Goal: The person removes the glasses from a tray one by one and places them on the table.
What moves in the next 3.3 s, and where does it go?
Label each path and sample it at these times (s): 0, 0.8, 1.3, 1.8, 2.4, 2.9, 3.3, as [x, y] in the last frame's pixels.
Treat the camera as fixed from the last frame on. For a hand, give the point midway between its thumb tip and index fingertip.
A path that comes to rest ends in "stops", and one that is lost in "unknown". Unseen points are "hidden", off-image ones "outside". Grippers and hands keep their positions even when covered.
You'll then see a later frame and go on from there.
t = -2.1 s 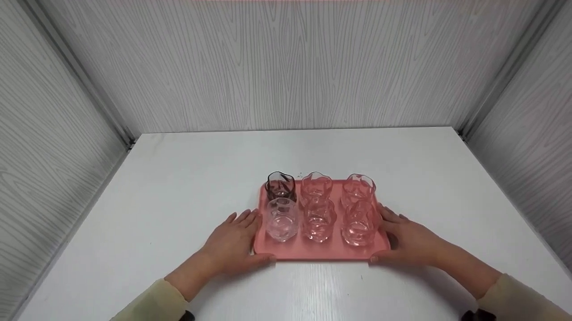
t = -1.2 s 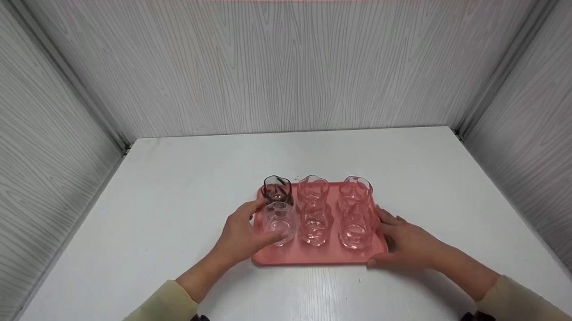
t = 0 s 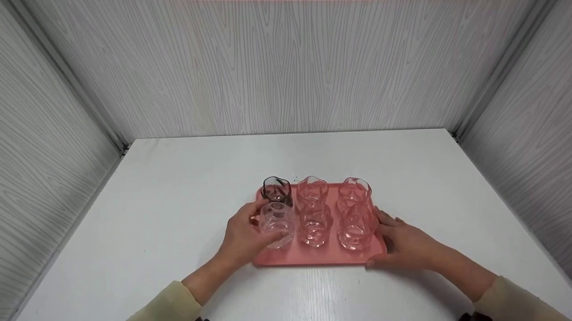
clear colorless glass: [277, 225] [235, 179] [234, 169] stops
left hand: [274, 212] [231, 167] [229, 156] unknown

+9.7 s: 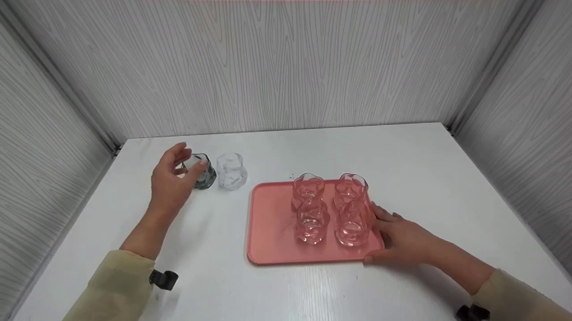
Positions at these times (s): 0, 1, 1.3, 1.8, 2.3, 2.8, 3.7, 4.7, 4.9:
pink tinted glass: [311, 222] [311, 222] [311, 222] [311, 221] [311, 222] [311, 223] [285, 205] [234, 186] [232, 187]
left hand: [193, 148] [301, 201] [308, 206] [313, 210] [313, 209] [314, 210] [285, 195] [233, 175] [231, 176]

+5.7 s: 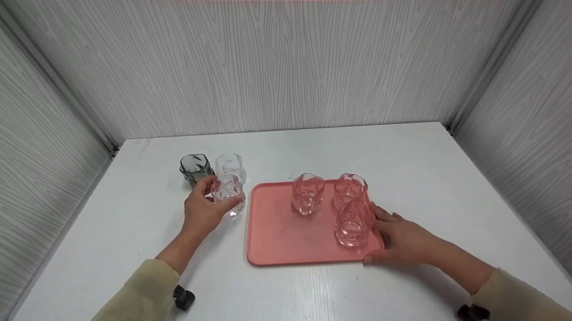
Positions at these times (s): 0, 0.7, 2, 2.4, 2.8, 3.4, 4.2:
left hand: [226, 183] [228, 183] [222, 179] [263, 173] [298, 172] [307, 180] [309, 181]

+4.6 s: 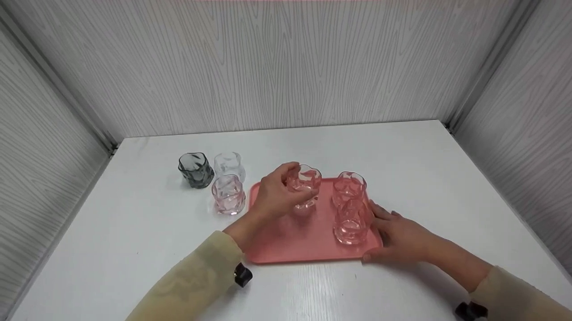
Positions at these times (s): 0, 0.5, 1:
pink tinted glass: [304, 186] [280, 173] [230, 163]
left hand: [304, 173] [279, 160] [227, 150]

